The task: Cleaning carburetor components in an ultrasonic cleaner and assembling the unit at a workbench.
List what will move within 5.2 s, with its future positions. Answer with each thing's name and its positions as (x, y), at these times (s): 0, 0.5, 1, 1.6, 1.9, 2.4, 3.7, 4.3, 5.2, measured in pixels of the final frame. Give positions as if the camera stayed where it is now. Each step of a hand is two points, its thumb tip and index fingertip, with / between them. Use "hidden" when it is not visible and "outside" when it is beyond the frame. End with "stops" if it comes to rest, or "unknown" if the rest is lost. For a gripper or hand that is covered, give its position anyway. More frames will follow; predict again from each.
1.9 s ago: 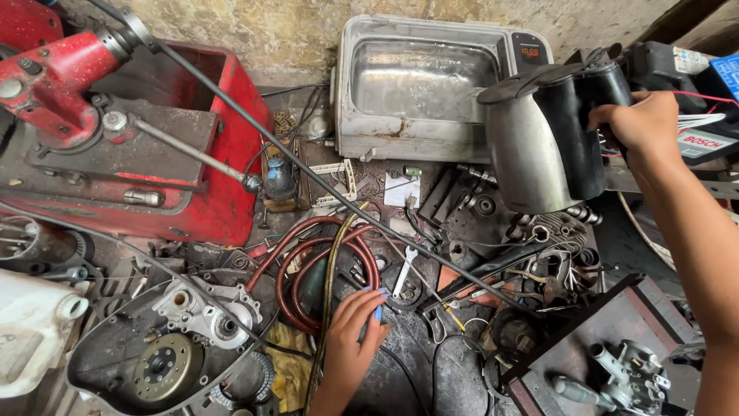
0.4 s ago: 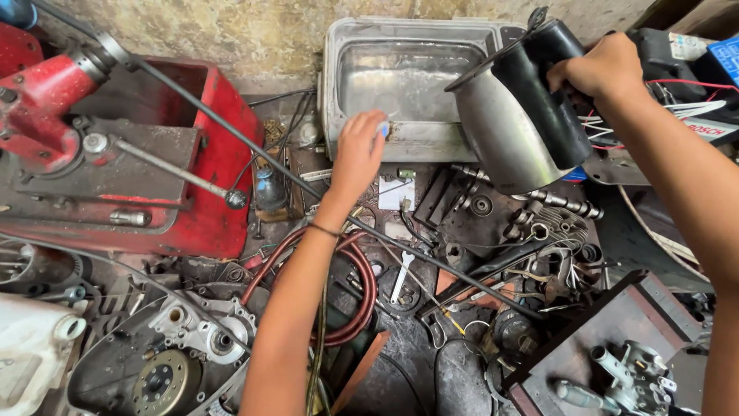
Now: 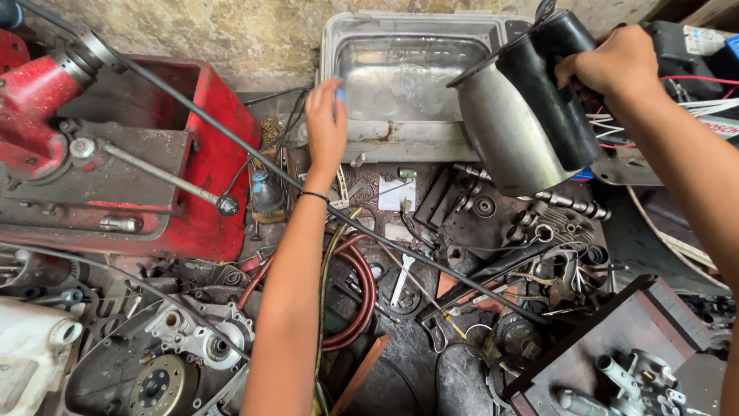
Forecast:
left hand: (337, 97)/(342, 80) (332, 104)/(321, 88) (357, 112)/(339, 90) (344, 106)/(336, 87) (337, 103)/(331, 83) (339, 102)/(333, 83) stops
right hand: (559, 82)/(576, 81) (562, 77)/(586, 73) (560, 70)/(580, 71) (559, 67)/(578, 67) (558, 67)/(577, 68) (561, 68)/(576, 69) (552, 64)/(567, 64) (548, 63)/(561, 65) (545, 61)/(558, 62)

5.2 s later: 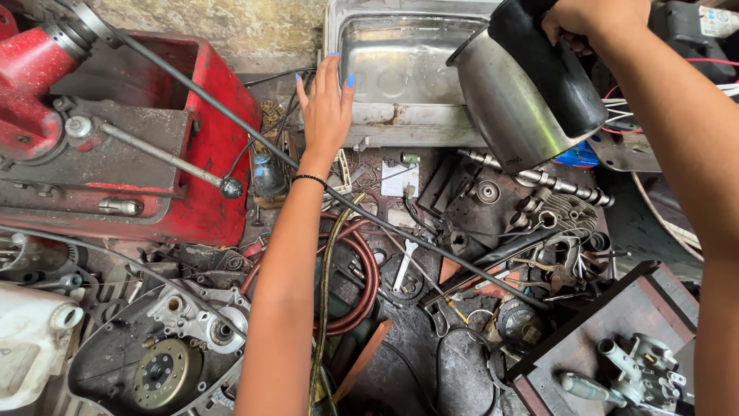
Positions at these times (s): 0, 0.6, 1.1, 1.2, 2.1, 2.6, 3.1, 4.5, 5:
steel electric kettle with black handle: (528, 84) (527, 85) (527, 84) (526, 84) (525, 82) (527, 85) (544, 113) outside outside
left hand: (349, 81)/(341, 57) (350, 81)/(341, 58) (355, 83)/(346, 58) (356, 82)/(346, 57) (358, 82)/(348, 58) (358, 80)/(349, 56) (360, 91)/(363, 54) (644, 359)/(680, 331) outside
right hand: (556, 42)/(571, 42) (554, 40)/(568, 40) (553, 38)/(566, 38) (551, 38)/(564, 38) (549, 38)/(562, 38) (553, 39)/(562, 42) (573, 92)/(588, 90) outside outside

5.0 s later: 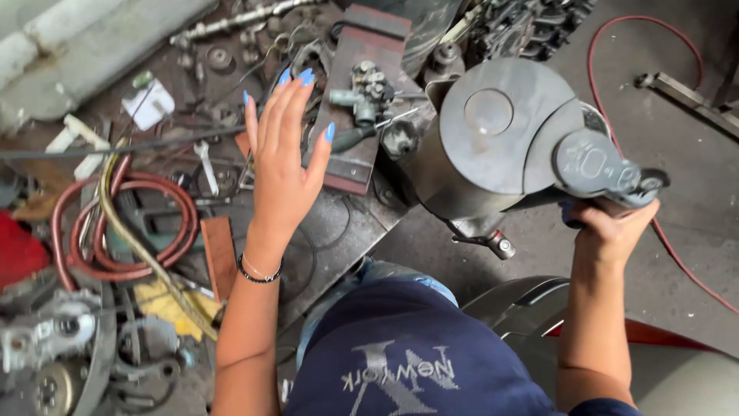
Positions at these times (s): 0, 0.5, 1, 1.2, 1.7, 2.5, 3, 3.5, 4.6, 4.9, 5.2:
steel electric kettle with black handle: (514, 144) (354, 186) (45, 393) outside outside outside outside outside hidden hidden hidden
left hand: (322, 127)/(310, 86) (210, 241)/(172, 216) outside outside outside outside outside (212, 330)/(196, 310) (583, 181)/(582, 149) (615, 150)/(625, 130) (717, 96)/(733, 69)
right hand: (577, 209)/(599, 186) (466, 201)/(480, 161) (197, 287)/(195, 277) (132, 340)/(112, 331) (178, 388)/(170, 384) (148, 390)/(145, 384) outside/(84, 413) (288, 292)/(280, 264) (583, 146)/(599, 111) (634, 100)/(656, 63) outside

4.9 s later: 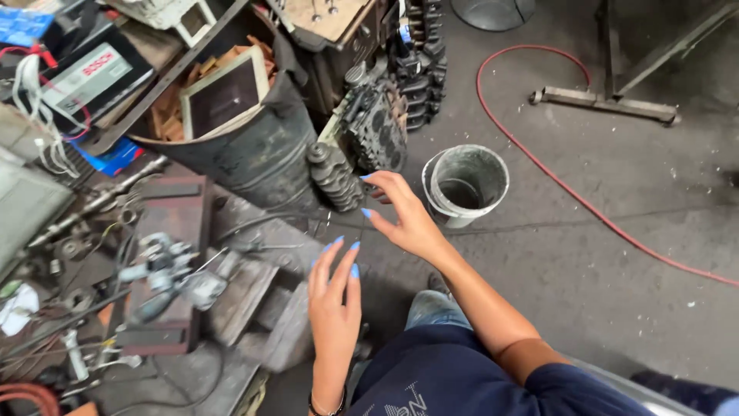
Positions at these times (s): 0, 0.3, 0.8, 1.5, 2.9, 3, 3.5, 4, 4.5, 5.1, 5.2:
left hand: (353, 271)/(357, 250) (448, 181)/(446, 158) (564, 76)/(580, 61) outside outside outside outside outside outside outside outside/(456, 11)
right hand: (370, 213)/(366, 181) (467, 143)/(465, 111) (601, 136)/(609, 117) outside outside outside outside outside outside outside outside

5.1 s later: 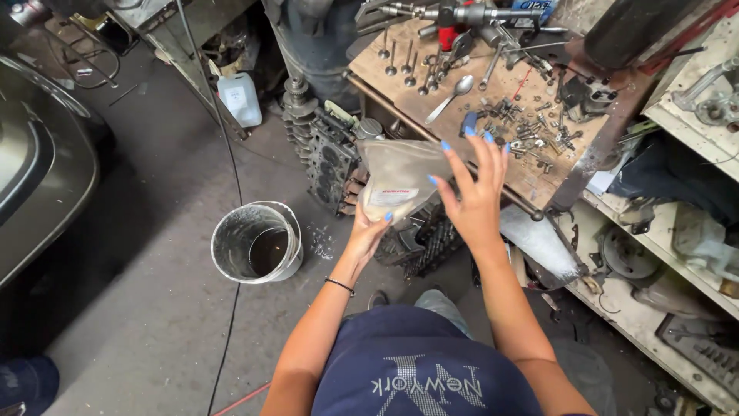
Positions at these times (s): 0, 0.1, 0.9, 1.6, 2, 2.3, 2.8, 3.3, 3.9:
clear plastic bag of pale powder: (401, 181) (390, 194) (404, 182) (365, 176) (320, 153) (280, 132) (191, 145) (54, 194) (22, 166)
metal spoon: (451, 98) (451, 98) (451, 98) (451, 98) (461, 104) (470, 112) (456, 117) (83, 155) outside
left hand: (391, 215)/(368, 188) (381, 222)/(359, 196) (358, 189)/(377, 189) (326, 183)/(343, 182) (270, 168)/(290, 165) (228, 147)/(250, 141) (142, 174)/(168, 156) outside outside
right hand: (434, 176)/(441, 149) (415, 186)/(416, 164) (432, 203)/(423, 195) (391, 167)/(375, 152) (440, 116)/(457, 113) (454, 127)/(462, 130) (435, 130)/(435, 126) (103, 161)/(97, 160) outside

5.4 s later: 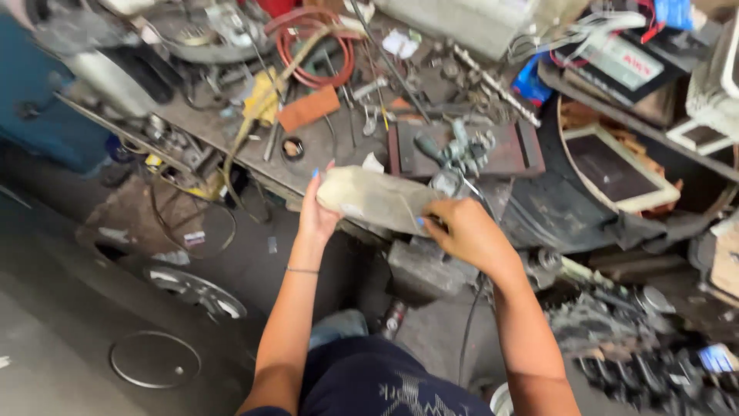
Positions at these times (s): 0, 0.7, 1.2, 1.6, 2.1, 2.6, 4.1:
clear plastic bag of pale powder: (375, 200) (362, 115) (344, 98) (372, 52) (406, 7) (399, 2) outside
metal spoon: (413, 217) (365, 83) (338, 55) (374, 1) outside outside outside
left hand: (317, 166)/(331, 157) (310, 79)/(333, 86) (305, 52)/(325, 62) (327, 19)/(343, 27) outside outside outside
right hand: (425, 220)/(422, 214) (375, 99)/(368, 88) (351, 85)/(351, 80) (374, 28)/(381, 33) outside/(428, 4) outside outside

